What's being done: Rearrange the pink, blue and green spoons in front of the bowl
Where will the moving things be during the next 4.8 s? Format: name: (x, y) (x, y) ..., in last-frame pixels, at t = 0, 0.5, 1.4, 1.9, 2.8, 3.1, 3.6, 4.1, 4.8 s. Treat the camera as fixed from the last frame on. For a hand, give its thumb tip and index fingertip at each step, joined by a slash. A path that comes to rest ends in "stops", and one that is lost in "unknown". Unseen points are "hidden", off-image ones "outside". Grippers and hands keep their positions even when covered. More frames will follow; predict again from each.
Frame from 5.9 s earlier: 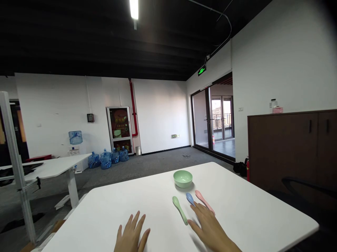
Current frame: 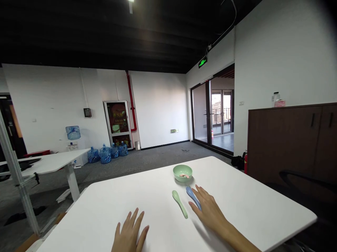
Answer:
pink spoon: (185, 176) (185, 176) (182, 175) (182, 171) (173, 192) (171, 198) (171, 202) (171, 202) (173, 207)
right hand: (191, 203)/(191, 190) (190, 199)/(190, 189) (183, 176)/(185, 172) (181, 170)/(186, 171) (175, 194)/(179, 204) (177, 203)/(176, 204) (180, 207)/(175, 208) (178, 210)/(173, 208) (181, 199)/(182, 203)

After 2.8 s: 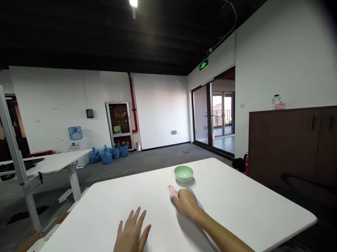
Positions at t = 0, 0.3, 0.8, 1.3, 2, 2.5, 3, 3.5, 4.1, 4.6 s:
pink spoon: (174, 193) (172, 198) (172, 202) (172, 202) (174, 207) stops
green spoon: (178, 198) (178, 198) (178, 198) (178, 198) (179, 198) (184, 191) (204, 186) (206, 188) (205, 187) (208, 190)
right hand: (176, 194)/(180, 204) (178, 204)/(177, 204) (181, 208)/(176, 209) (179, 210)/(174, 209) (182, 199)/(182, 204) (187, 197)/(188, 199) (210, 190)/(210, 192) (212, 191)/(212, 194) (204, 187)/(208, 189) (191, 197)/(192, 188)

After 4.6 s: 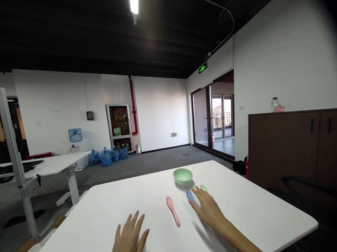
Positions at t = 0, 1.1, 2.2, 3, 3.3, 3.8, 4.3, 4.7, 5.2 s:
pink spoon: (173, 211) (173, 211) (171, 206) (183, 174) (184, 176) (185, 179) stops
right hand: (191, 201)/(192, 191) (191, 204)/(191, 195) (174, 207)/(177, 213) (187, 178)/(188, 181) (184, 174)/(189, 177) (184, 179)/(189, 176) (189, 183)/(189, 180) (195, 204)/(195, 194) (194, 207)/(194, 197)

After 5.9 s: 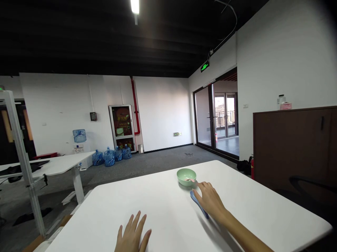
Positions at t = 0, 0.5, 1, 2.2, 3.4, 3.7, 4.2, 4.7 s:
pink spoon: (191, 180) (187, 179) hidden (201, 197) stops
blue spoon: (198, 203) (198, 203) (198, 203) (198, 203) (196, 199) (194, 197) (183, 200) (181, 202)
right hand: (195, 192)/(195, 188) (189, 175)/(191, 175) unknown

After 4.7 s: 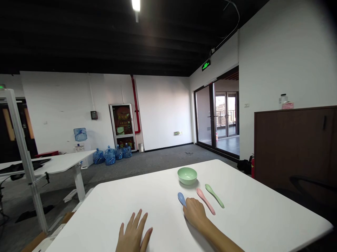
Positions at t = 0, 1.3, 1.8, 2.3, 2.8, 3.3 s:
blue spoon: (182, 200) (185, 206) stops
right hand: (190, 207)/(188, 211) (202, 206)/(199, 192) (202, 206)/(198, 191) (202, 206)/(198, 191) (203, 199)/(200, 192) (210, 202)/(209, 208)

